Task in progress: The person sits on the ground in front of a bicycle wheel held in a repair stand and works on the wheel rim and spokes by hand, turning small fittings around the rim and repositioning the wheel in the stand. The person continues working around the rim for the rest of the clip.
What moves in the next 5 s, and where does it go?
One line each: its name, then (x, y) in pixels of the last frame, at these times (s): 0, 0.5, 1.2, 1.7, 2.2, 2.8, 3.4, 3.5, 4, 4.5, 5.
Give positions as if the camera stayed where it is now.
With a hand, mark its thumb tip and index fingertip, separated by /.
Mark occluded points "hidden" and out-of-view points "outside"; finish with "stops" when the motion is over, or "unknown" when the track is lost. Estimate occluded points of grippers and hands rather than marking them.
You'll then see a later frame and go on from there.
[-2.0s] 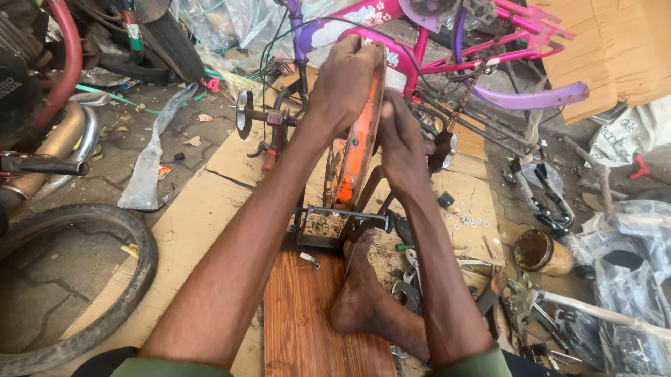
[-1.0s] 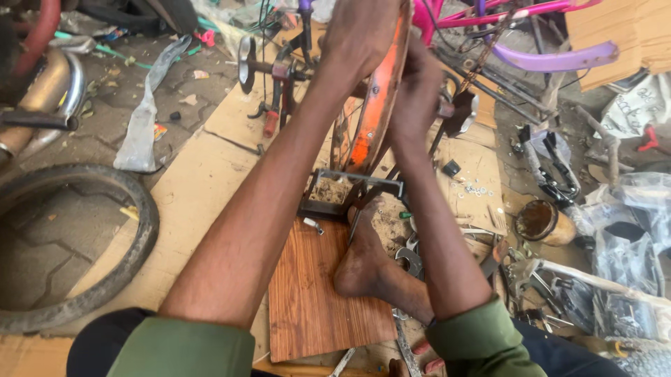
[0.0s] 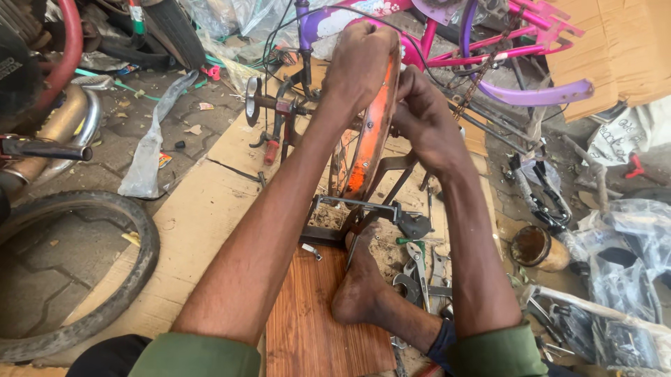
orange bicycle wheel: (373, 120) (374, 117) (375, 118) (377, 119) (377, 121) (372, 123) (369, 124) (373, 124) (372, 120) (376, 127) (359, 118)
round silver spoke wrench: hidden (398, 122) hidden hidden hidden hidden (400, 128) (433, 120) (462, 97) stops
left hand: (387, 34)/(382, 52) (387, 41)/(387, 40) (378, 7)/(366, 13) outside/(374, 14) outside/(384, 12) (375, 17)/(354, 15) (372, 13)/(359, 21) (376, 10)/(364, 19) (321, 123)/(337, 149) (364, 72)/(345, 94) (280, 91)/(306, 120)
right hand: (379, 109)/(395, 106) (392, 141)/(398, 129) (380, 124)/(377, 102) (377, 136)/(396, 126) (354, 129)/(352, 107) (365, 126)/(388, 122) (392, 155)/(399, 145) (424, 129)/(440, 126) (449, 103)/(464, 107) (453, 101)/(469, 105) (457, 100)/(468, 104)

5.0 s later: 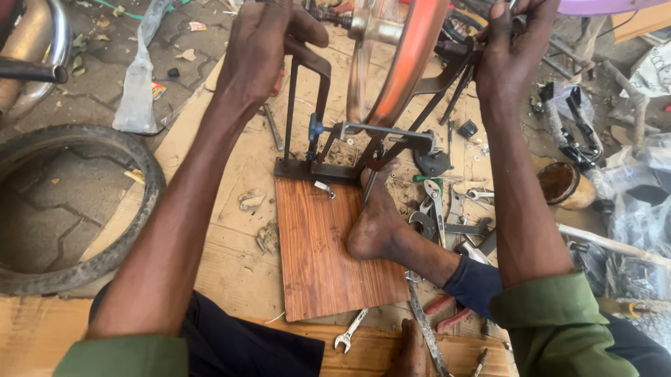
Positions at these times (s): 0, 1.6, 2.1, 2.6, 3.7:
dark oil bottle with yellow nozzle: hidden (596, 306) (621, 337) hidden (479, 32)
right hand: (499, 7)/(512, 13) (461, 110)/(467, 102) (636, 346)/(629, 337) (596, 263)/(610, 257) (498, 52)/(498, 24)

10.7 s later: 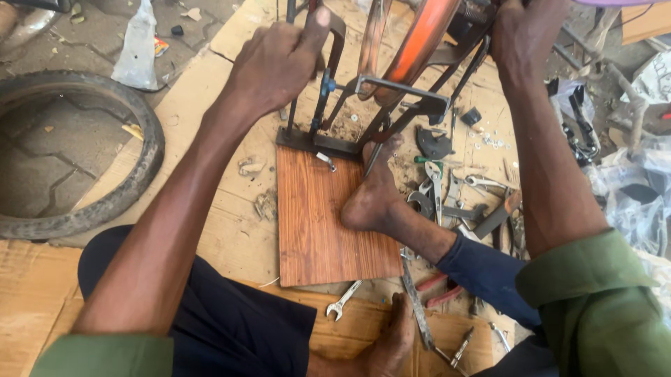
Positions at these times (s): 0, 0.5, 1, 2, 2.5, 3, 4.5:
orange bicycle wheel: (414, 44) (414, 44) outside (424, 27) (423, 38) (422, 20) (428, 16)
left hand: (326, 18)/(308, 77) (323, 27)/(322, 59) outside unknown

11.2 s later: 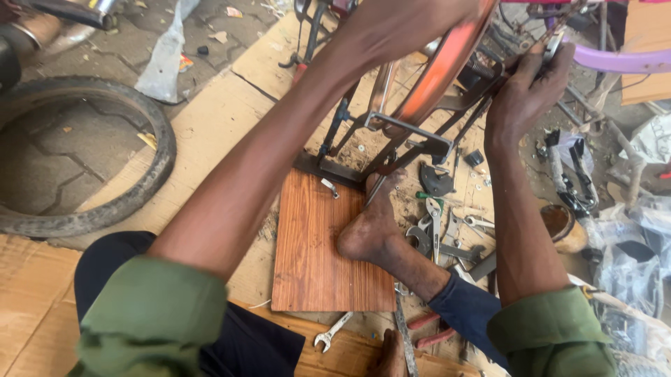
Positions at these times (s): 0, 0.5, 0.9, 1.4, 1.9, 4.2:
left hand: outside/(447, 21) outside/(415, 17) (452, 31)/(422, 47) (458, 45)/(421, 51) (439, 60)/(390, 76) outside

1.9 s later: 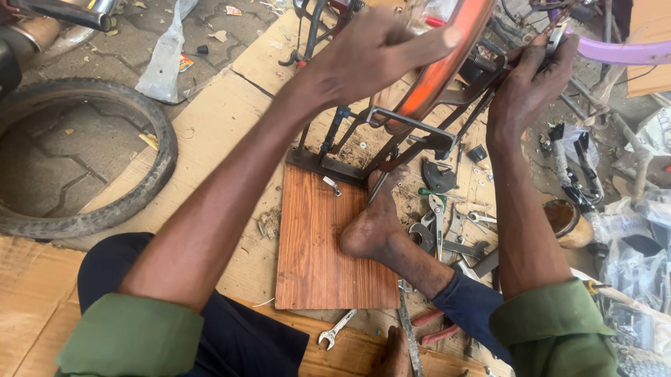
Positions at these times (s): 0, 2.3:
left hand: (441, 55)/(391, 73) outside

